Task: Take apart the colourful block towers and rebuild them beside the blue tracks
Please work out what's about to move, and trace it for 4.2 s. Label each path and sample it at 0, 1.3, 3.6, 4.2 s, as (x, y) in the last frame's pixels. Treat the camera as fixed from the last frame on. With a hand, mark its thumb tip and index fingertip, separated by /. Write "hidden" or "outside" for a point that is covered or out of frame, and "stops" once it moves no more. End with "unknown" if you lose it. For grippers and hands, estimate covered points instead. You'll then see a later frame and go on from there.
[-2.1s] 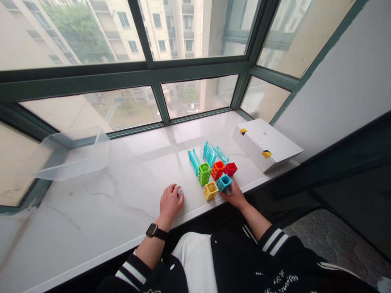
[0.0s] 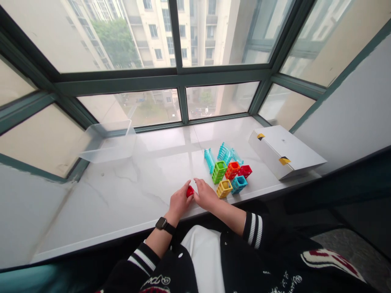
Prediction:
red cube block: (190, 192) (195, 182) (261, 164) (250, 166)
left hand: (191, 194)/(190, 181) (181, 181)/(184, 174) (197, 190)/(195, 182) (196, 190)/(195, 184)
right hand: (195, 193)/(193, 180) (198, 184)/(198, 178) (255, 170)/(264, 159) (245, 170)/(251, 161)

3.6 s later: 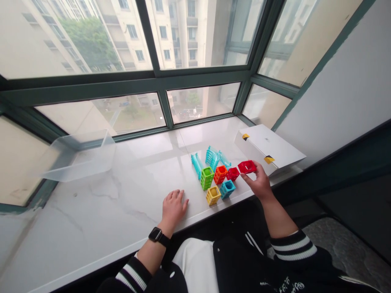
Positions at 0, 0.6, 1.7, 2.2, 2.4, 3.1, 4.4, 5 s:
red cube block: (247, 168) (237, 169) stops
yellow cube block: (170, 212) (170, 212) (170, 212) (170, 212) (170, 212) (169, 203) (183, 210) (202, 190)
left hand: (186, 199)/(184, 191) (186, 199)/(185, 192) (186, 199)/(184, 192) (187, 201)/(184, 187) (183, 203)/(179, 187) (166, 204)/(166, 197) (174, 208)/(180, 200) (200, 196)/(197, 185)
right hand: (242, 173)/(250, 161) (233, 173)/(238, 163) (232, 176)/(236, 165) (250, 183)/(251, 168) (247, 182)/(246, 170) (192, 209)/(182, 198) (189, 214)/(187, 199) (204, 196)/(203, 180)

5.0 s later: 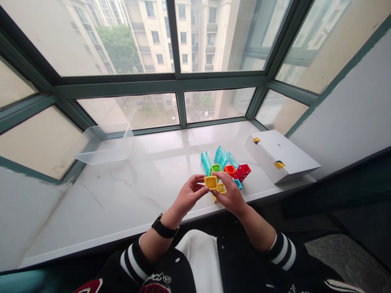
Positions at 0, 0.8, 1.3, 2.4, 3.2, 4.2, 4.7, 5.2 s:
yellow cube block: (211, 182) (231, 183) (224, 186) stops
left hand: (208, 188)/(206, 179) (220, 200)/(217, 185) (220, 197)/(218, 188) (219, 197)/(218, 188) (220, 197)/(218, 188) (179, 192)/(176, 186) stops
right hand: (212, 189)/(212, 174) (231, 188)/(232, 176) (225, 190)/(224, 179) (223, 191)/(221, 179) (234, 190)/(233, 179) (235, 172)/(229, 164) (235, 173)/(228, 168) (244, 171)/(240, 165)

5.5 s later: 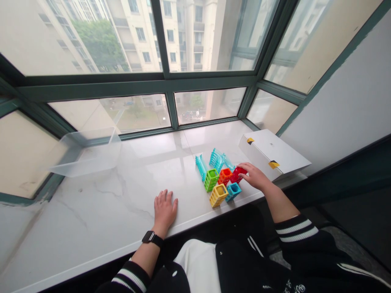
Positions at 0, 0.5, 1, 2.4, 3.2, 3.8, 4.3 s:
yellow cube block: (221, 192) (221, 192) (221, 192) (221, 192) (221, 192) (219, 195) (186, 201)
yellow block tower: (216, 199) (216, 199) (216, 199) (216, 199) (216, 199) (216, 203) (176, 206)
left hand: (174, 200)/(171, 193) (175, 200)/(171, 193) (175, 201)/(172, 192) (179, 207)/(178, 213) (179, 206)/(178, 213) (179, 206)/(178, 213) (175, 212)/(174, 200)
right hand: (240, 174)/(235, 167) (240, 169)/(237, 162) (189, 215)/(178, 207) (187, 214)/(180, 206) (223, 195)/(218, 187) (226, 199)/(216, 194) (189, 207)/(183, 198)

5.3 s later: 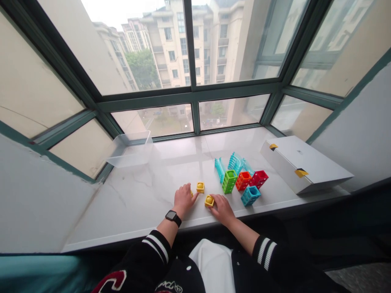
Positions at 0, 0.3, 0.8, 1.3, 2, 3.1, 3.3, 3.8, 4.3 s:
yellow cube block: (191, 194) (185, 200) (184, 195) (183, 195) (183, 187) stops
blue block tower: (250, 195) (250, 195) (250, 195) (250, 195) (228, 203) hidden hidden hidden hidden
left hand: (197, 193)/(191, 185) (185, 202)/(184, 194) (185, 196)/(182, 188) (180, 199)/(182, 193) (202, 210)/(200, 194) (190, 204)/(187, 198) (189, 209)/(190, 201) (188, 206)/(192, 193) (181, 202)/(180, 194)
right hand: (211, 206)/(209, 196) (211, 206)/(210, 197) (210, 206)/(209, 197) (217, 202)/(216, 190) (232, 207)/(232, 193) (208, 189)/(212, 183) (208, 188)/(213, 183) (205, 198)/(204, 184) (224, 195)/(219, 188)

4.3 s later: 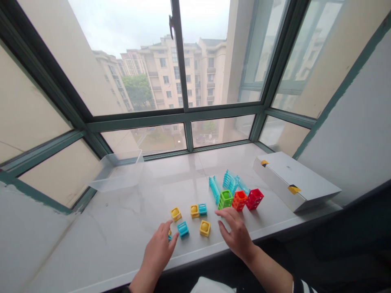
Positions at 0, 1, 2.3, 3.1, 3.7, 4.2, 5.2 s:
green block tower: (225, 201) (208, 214) hidden hidden hidden hidden hidden
green cube block: hidden hidden (182, 215) (173, 216) (167, 209) (159, 225) hidden
green cube block: hidden hidden hidden (178, 226) (190, 211) (192, 205) (213, 216)
green cube block: hidden hidden (194, 226) (203, 221) stops
left hand: (174, 231)/(172, 221) (204, 226)/(202, 206) (180, 207)/(180, 209) (165, 204)/(171, 205) (159, 203)/(166, 204) (159, 223)/(158, 217) (176, 233)/(173, 223)
right hand: (222, 221)/(215, 212) (214, 216)/(207, 203) (196, 224)/(192, 213) (175, 237)/(177, 213) (188, 217)/(188, 205) (196, 210)/(191, 199) (242, 200)/(235, 189)

